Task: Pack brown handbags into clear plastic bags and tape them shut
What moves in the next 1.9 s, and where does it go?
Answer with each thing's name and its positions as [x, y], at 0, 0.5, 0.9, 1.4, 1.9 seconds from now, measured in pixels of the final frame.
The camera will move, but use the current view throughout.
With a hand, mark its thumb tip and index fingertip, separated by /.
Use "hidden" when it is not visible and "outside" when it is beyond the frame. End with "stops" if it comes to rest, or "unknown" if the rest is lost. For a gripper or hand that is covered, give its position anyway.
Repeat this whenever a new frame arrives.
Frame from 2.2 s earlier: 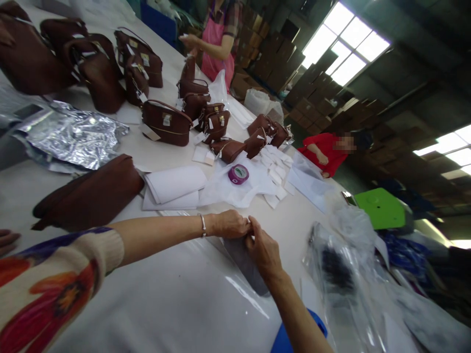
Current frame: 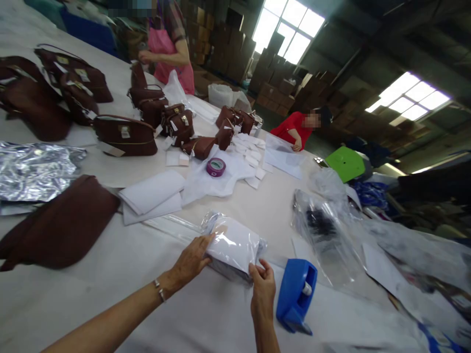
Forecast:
wrapped handbag in clear plastic bag: [233, 246] [234, 256] [234, 255] [235, 252] [235, 259]
left hand: [207, 255]/[216, 234] [209, 259]/[218, 240] [211, 251]/[209, 230] [213, 245]/[207, 230] [225, 240]/[220, 239]
right hand: [254, 263]/[261, 260] [244, 275]/[262, 266] [294, 273]/[299, 266] [228, 265]/[244, 248] [264, 255]/[266, 250]

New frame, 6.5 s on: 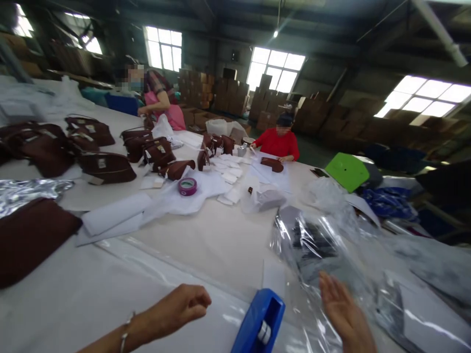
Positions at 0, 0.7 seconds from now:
left hand: [203, 306]/[208, 305] outside

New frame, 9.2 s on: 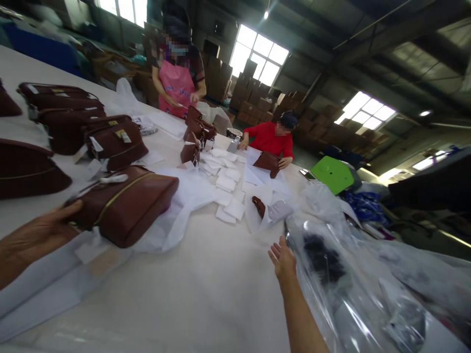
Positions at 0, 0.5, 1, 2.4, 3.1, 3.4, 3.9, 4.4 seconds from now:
handbag in white translucent dust bag: [268, 210] [269, 205] [260, 224] hidden outside outside hidden hidden
right hand: [279, 234]/[279, 242] [280, 207]/[277, 214] [273, 237]/[277, 231] outside outside outside unknown

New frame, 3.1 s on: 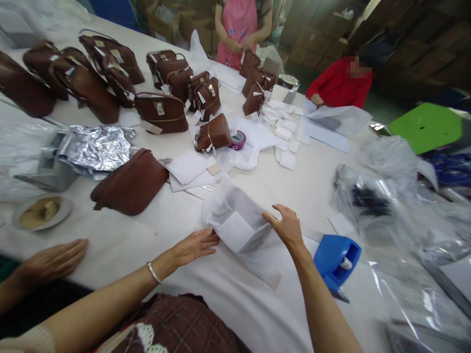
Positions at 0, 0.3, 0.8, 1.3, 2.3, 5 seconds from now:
handbag in white translucent dust bag: [239, 226] [240, 227] [229, 240] [212, 247] [236, 240] [236, 240]
left hand: [212, 228]/[216, 232] [221, 214]/[219, 215] [244, 211]/[238, 202] [231, 210]/[225, 210] [194, 236]/[196, 219] [185, 170]/[188, 173]
right hand: [265, 213]/[272, 205] [253, 212]/[255, 211] [248, 251]/[243, 251] [244, 260]/[236, 262] [295, 281]/[301, 270] [272, 176]/[270, 168]

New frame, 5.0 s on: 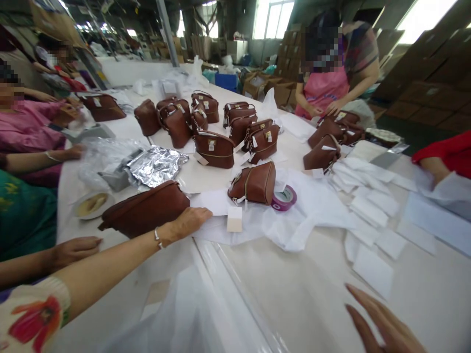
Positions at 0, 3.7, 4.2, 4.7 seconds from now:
flat metal knife blade: hidden [220, 334] [223, 339] [226, 344]
left hand: [206, 215]/[209, 219] outside [216, 224]/[220, 207] [208, 218]/[210, 220]
right hand: [334, 306]/[332, 279] outside unknown

